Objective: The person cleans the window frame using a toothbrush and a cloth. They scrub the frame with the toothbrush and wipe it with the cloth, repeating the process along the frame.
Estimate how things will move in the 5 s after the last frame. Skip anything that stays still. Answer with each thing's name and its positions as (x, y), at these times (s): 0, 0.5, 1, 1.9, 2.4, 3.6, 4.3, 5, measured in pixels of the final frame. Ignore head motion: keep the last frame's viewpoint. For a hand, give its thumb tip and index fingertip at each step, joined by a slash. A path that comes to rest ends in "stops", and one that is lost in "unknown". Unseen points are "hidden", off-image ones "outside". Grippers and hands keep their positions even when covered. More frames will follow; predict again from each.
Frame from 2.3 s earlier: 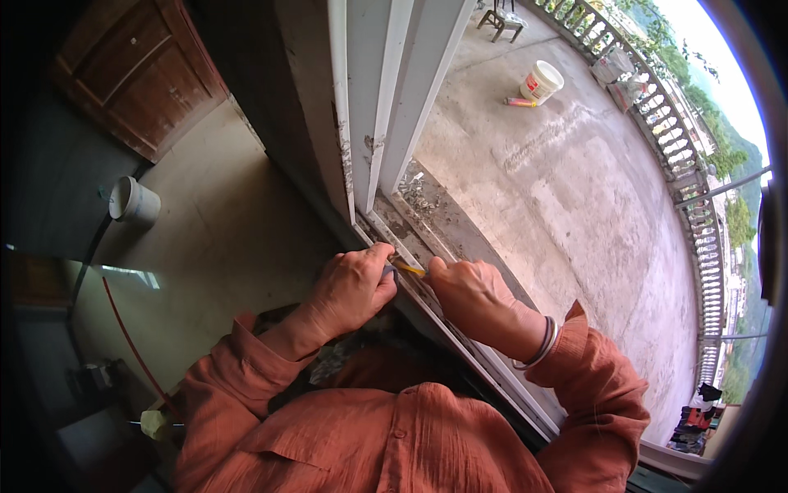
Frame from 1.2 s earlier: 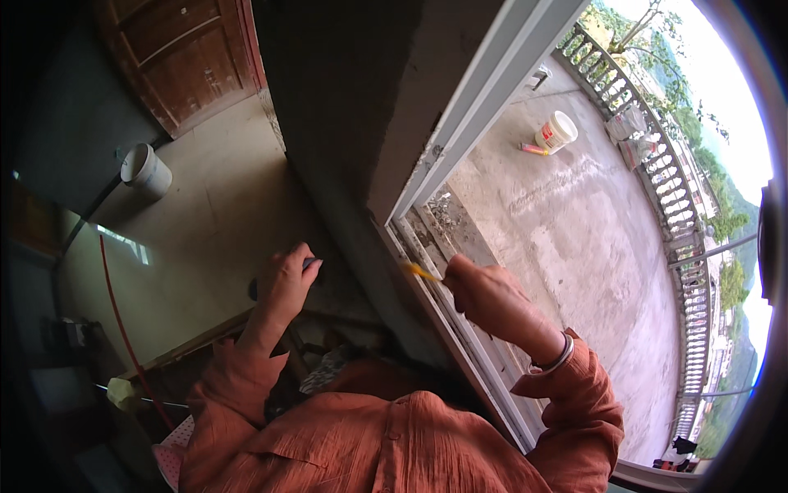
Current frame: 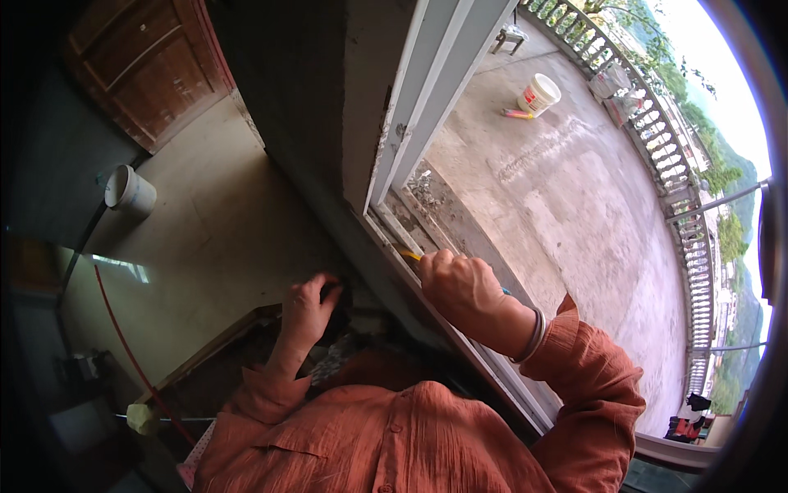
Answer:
yellow and blue toothbrush: (414, 256) (431, 280) (398, 253) (400, 224) (404, 246) (382, 204) (454, 287) (435, 283)
dark gray cloth: (335, 306) (330, 307) (325, 317) (325, 322) (335, 332) (338, 339) (344, 331) (348, 331)
left hand: (337, 288)/(333, 281) (334, 299)/(332, 292) (328, 304)/(325, 298) (329, 311)/(325, 304) (334, 319)/(331, 311) (338, 327)/(336, 319) (350, 319)/(347, 311) (353, 320)/(352, 312)
right hand: (443, 277)/(445, 271) (442, 286)/(452, 292) (410, 268)/(414, 271) (427, 243)/(427, 235) (422, 268)/(425, 264) (407, 234)/(411, 228) (478, 311)/(482, 309) (452, 309)/(456, 306)

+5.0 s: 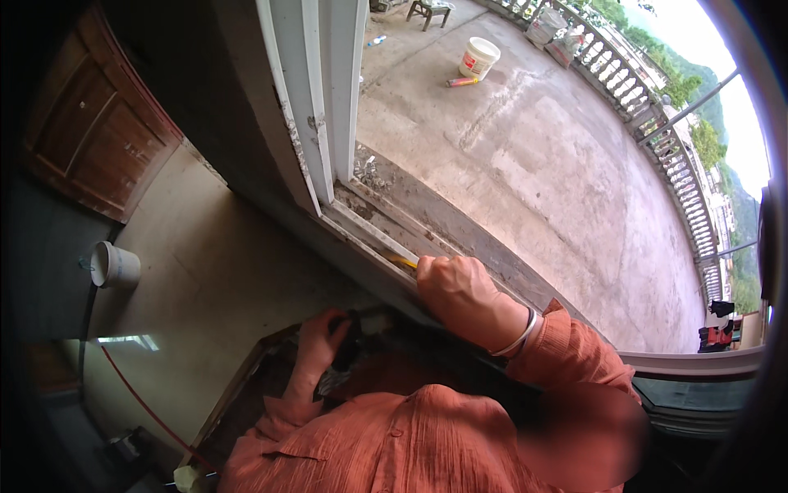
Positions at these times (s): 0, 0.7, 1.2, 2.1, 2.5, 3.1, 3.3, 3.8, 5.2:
yellow and blue toothbrush: (410, 264) (398, 260) (355, 265) (373, 251) (446, 283) (407, 273) (399, 262) (380, 247) (496, 323)
left hand: (347, 323)/(344, 316) (338, 321)/(334, 314) (334, 331)/(330, 326) (338, 325)/(335, 319) (334, 325)/(330, 318) (333, 322)/(329, 316) (331, 321)/(327, 315) (329, 323)/(326, 317) (335, 321)/(331, 317)
right hand: (435, 284)/(438, 280) (404, 258)/(425, 285) (383, 275)/(388, 271) (389, 256)/(400, 273) (469, 295)/(474, 293) (424, 288)/(432, 287) (424, 280)/(427, 278) (411, 263)/(412, 265) (505, 331)/(521, 335)

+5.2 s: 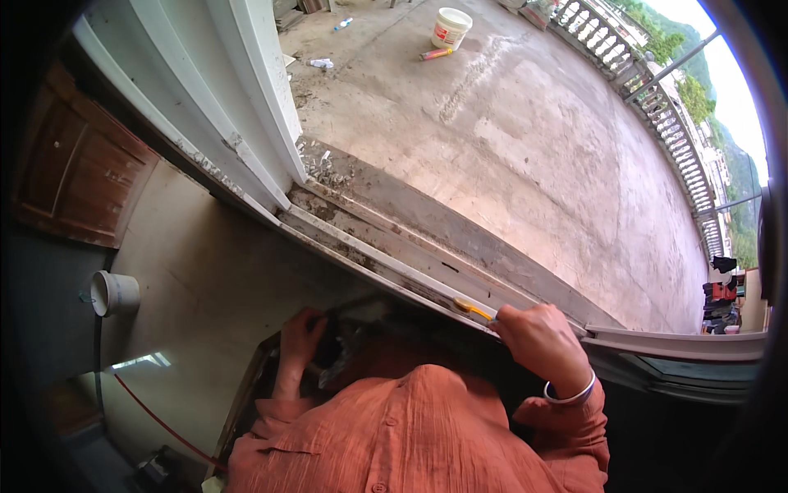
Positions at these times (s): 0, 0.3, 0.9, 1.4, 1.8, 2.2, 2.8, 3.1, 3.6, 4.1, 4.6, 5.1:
yellow and blue toothbrush: (481, 313) (406, 252) (339, 203) (365, 216) (370, 226) (354, 223) (355, 209) (399, 177) (340, 200) (311, 197) (305, 194) (317, 202)
right hand: (491, 321)/(509, 324) (427, 273)/(444, 271) (375, 210)/(376, 211) (398, 226)/(398, 224) (392, 242)/(396, 239) (366, 231)/(388, 245) (360, 187)/(368, 220) (416, 169)/(423, 172) (372, 200)/(374, 202) (340, 198)/(344, 200) (335, 201)/(342, 200) (351, 213)/(355, 215)

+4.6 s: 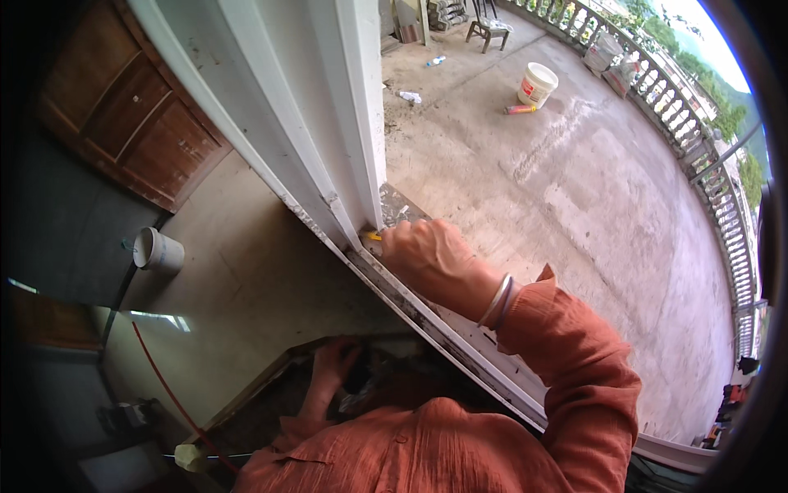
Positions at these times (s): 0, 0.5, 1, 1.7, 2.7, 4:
yellow and blue toothbrush: (377, 238) (385, 247) (389, 236) (411, 250) (420, 279) (417, 263)
right hand: (402, 252)/(409, 253) (414, 266)/(417, 268) (411, 249)/(414, 254) (416, 260)/(431, 275) (440, 289)/(449, 291) (442, 277)/(440, 278)

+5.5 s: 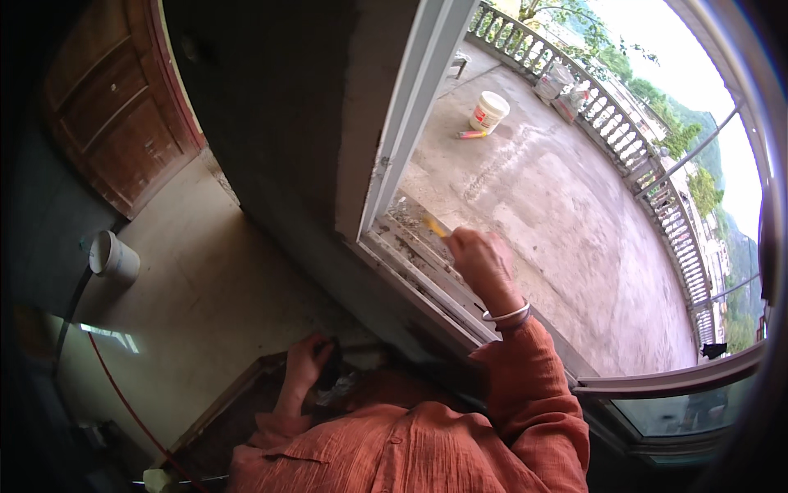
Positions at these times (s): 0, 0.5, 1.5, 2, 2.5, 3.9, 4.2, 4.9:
yellow and blue toothbrush: (441, 232) (417, 252) (426, 229) (396, 232) (407, 236) (399, 218) (394, 186) (391, 186)
dark gray cloth: (329, 362) (337, 360) (330, 361) (329, 356) (322, 358) (337, 369) (342, 369) (348, 370)
left hand: (330, 346)/(326, 341) (339, 345)/(334, 339) (332, 345)/(327, 339) (332, 341)/(327, 335) (321, 342)/(316, 337) (335, 356)/(329, 349) (338, 356)/(332, 351) (346, 352)/(338, 349)
right hand: (442, 239)/(452, 250) (437, 260)/(438, 264) (443, 236)/(446, 244) (414, 243)/(413, 247) (423, 234)/(435, 245) (410, 205)/(425, 204) (405, 189)/(417, 193) (408, 193)/(412, 198)

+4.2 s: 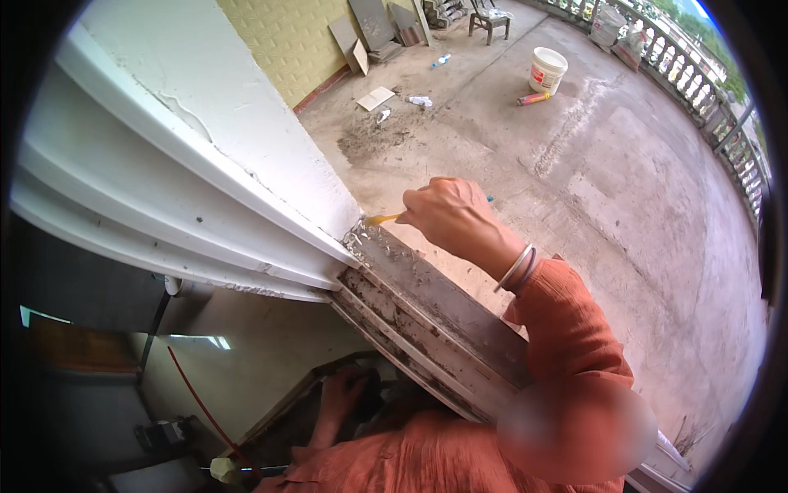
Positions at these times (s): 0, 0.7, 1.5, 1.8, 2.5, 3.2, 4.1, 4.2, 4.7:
yellow and blue toothbrush: (387, 218) (380, 220) (414, 245) (392, 202) (366, 238) (373, 246) (374, 248) (372, 238) (403, 199)
right hand: (400, 220)/(420, 220) (403, 226)/(410, 230) (428, 231)/(443, 226) (405, 209)/(421, 208) (393, 233)/(395, 232) (388, 234)/(407, 237) (392, 231)/(404, 228) (388, 226)/(400, 225) (413, 202)/(429, 206)

